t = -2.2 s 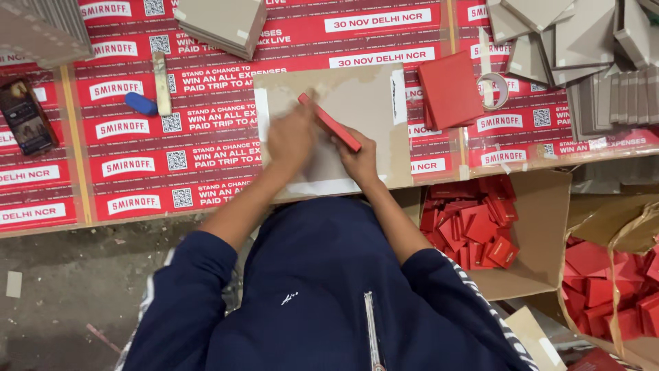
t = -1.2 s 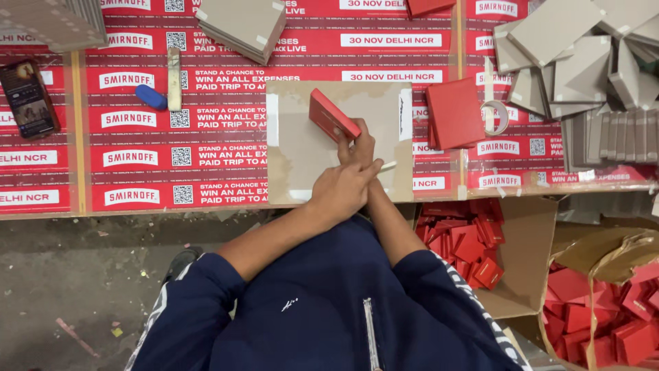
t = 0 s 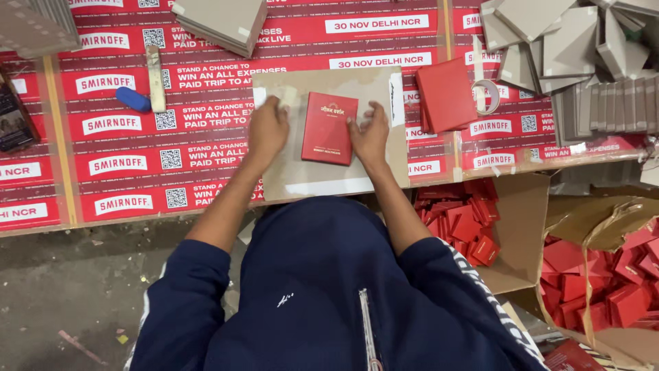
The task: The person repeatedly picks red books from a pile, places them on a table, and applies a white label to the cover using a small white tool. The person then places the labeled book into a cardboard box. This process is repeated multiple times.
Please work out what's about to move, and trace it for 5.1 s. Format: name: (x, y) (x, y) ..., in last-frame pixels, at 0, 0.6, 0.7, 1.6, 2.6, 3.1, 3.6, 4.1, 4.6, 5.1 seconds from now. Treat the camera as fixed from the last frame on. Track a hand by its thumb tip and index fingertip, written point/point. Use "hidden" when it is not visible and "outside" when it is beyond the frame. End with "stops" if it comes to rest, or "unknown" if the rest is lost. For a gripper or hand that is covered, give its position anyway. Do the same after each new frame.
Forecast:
red book: (329, 128) (336, 115) (333, 122) (304, 117) (326, 133) (323, 123) (322, 121) (319, 121) (322, 154) (493, 233)
small white tool: (282, 101) (314, 101) (311, 91) (331, 129) (311, 150) (315, 152) (274, 122) (329, 159) (312, 151) (258, 117)
left hand: (285, 107)/(280, 107) (309, 112)/(307, 94) (308, 113)/(308, 92) (332, 141)/(328, 117) (308, 149)/(317, 145) (312, 160)/(318, 148) (282, 127)/(283, 114) (323, 161)/(331, 151) (315, 156)/(318, 154) (276, 123)/(266, 119)
right hand: (345, 120)/(367, 103) (341, 125)/(347, 115) (337, 131)/(343, 122) (326, 142)/(327, 130) (343, 116)/(336, 123) (346, 111)/(335, 115) (344, 111)/(333, 113) (352, 103)/(330, 115) (337, 155)/(357, 152) (407, 216)/(401, 217)

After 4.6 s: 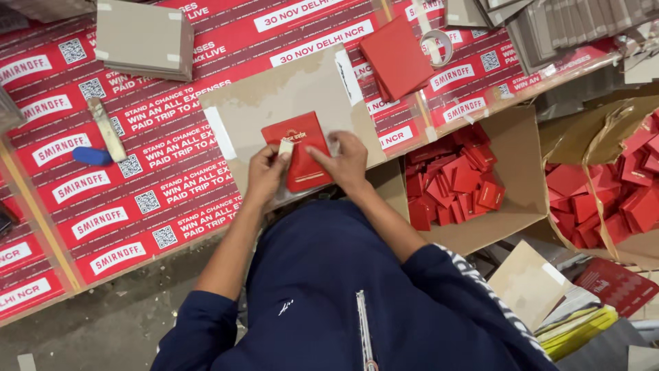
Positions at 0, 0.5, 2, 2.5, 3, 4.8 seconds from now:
red book: (300, 150) (488, 178) hidden hidden hidden hidden
small white tool: (284, 153) (220, 135) (227, 152) stops
blue earbud case: (93, 156) (93, 156) (283, 150) (278, 153) (276, 141) (275, 152)
left hand: (292, 155)/(294, 152) (244, 134)/(234, 133) (296, 160)/(288, 138) (276, 164)/(279, 154) (277, 146)/(270, 144) unknown
right hand: (312, 148)/(331, 139) (401, 186)/(396, 188) (302, 152)/(295, 136) (307, 141)/(287, 125) (298, 153)/(296, 121) (288, 153)/(287, 140)

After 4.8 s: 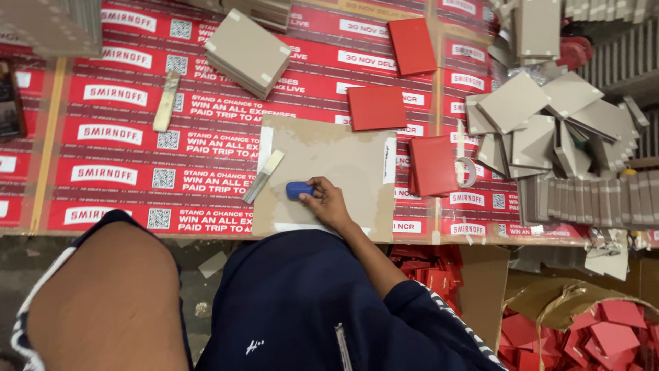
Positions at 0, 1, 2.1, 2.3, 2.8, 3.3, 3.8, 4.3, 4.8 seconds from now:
red book: (377, 108) (377, 108) (335, 89) (333, 156) (323, 191) (323, 187) (326, 184) (322, 184) (327, 156)
small white tool: (264, 176) (264, 176) (260, 171) (266, 170) (330, 161) (317, 227) (326, 149) (301, 142) (333, 191)
blue earbud case: (300, 190) (120, 97) (120, 90) stops
right hand: (301, 195)/(305, 183) (326, 136)/(336, 127) (358, 87)/(365, 88) (353, 128)/(358, 123) (331, 177)/(336, 181) (334, 174)/(336, 176) (342, 169)/(336, 171) (345, 165)/(337, 173) (344, 155)/(343, 159)

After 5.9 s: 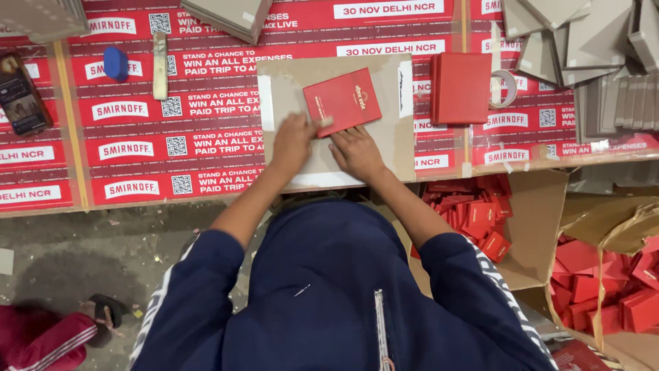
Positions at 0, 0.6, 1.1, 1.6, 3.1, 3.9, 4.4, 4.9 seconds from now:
red book: (342, 102) (339, 120) (339, 118) (327, 105) (340, 115) (337, 121) (342, 110) (347, 125)
small white tool: (318, 124) (345, 80) (281, 132) (336, 98) (305, 102) (349, 161) (314, 35) (365, 99)
left hand: (308, 132)/(321, 118) (337, 79)/(347, 75) (275, 136)/(289, 125) (347, 119)/(351, 109) (298, 112)/(299, 96) (350, 164)/(353, 163) (310, 45)/(319, 33) (366, 109)/(374, 107)
right hand: (332, 148)/(332, 134) (337, 161)/(334, 151) (336, 165)/(331, 151) (329, 163)/(327, 150) (357, 108)/(358, 103) (405, 71)/(351, 98) (401, 86)/(358, 93) (348, 170)/(339, 148)

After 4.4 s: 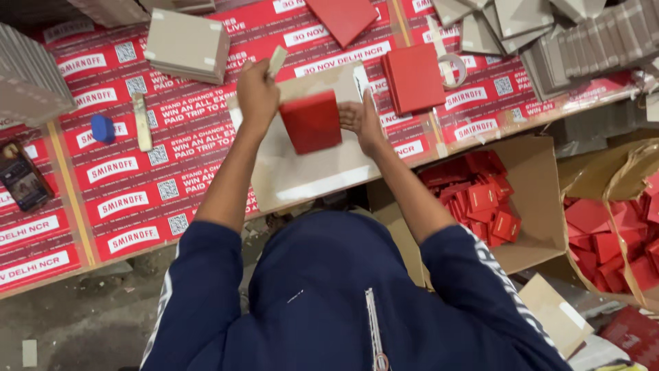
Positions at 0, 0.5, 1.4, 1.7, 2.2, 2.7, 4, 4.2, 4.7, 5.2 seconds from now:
red book: (311, 122) (321, 135) (501, 196) (510, 218) hidden hidden hidden hidden hidden hidden
red book: (415, 78) (415, 78) (415, 78) (415, 78) (363, 94) (328, 127) stops
small white tool: (274, 65) (336, 112) (293, 163) (298, 157) (289, 127) (309, 120) (315, 99) (290, 84) (341, 129) (335, 117)
left hand: (272, 74)/(278, 62) (339, 120)/(346, 116) (282, 171)/(290, 160) (289, 164)/(295, 154) (282, 137)/(289, 123) (306, 125)/(315, 119) (321, 106)/(321, 100) (304, 103)/(297, 95) (333, 132)/(340, 123) (335, 133)/(339, 124)
right hand: (362, 90)/(328, 107) (335, 179)/(322, 161) (475, 216)/(477, 221) (423, 110)/(452, 97) (377, 113)/(387, 118) (343, 141)/(349, 144) (372, 105)/(338, 132) (370, 104)/(339, 133) (379, 103)/(339, 132) (369, 100)/(341, 129)

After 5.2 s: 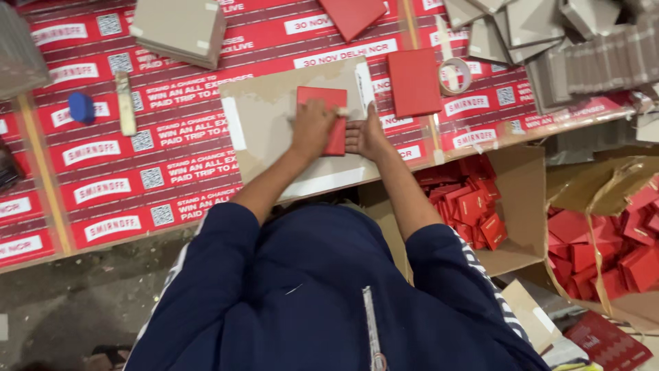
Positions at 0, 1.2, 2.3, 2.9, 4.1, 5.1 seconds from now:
red book: (322, 121) (317, 97) (307, 117) (305, 117) (303, 113) (314, 113)
small white tool: (333, 111) (247, 100) (284, 122) (261, 90) (309, 132) (349, 63)
left hand: (330, 128)/(335, 119) (246, 112)/(242, 93) (282, 134)/(285, 124) (260, 107)/(267, 88) (304, 143)/(313, 138) (341, 74)/(346, 68)
right hand: (368, 97)/(337, 124) (331, 129)/(335, 117) (323, 158)/(321, 138) (325, 159)/(320, 136) (316, 168)/(318, 138) (318, 151)/(325, 133)

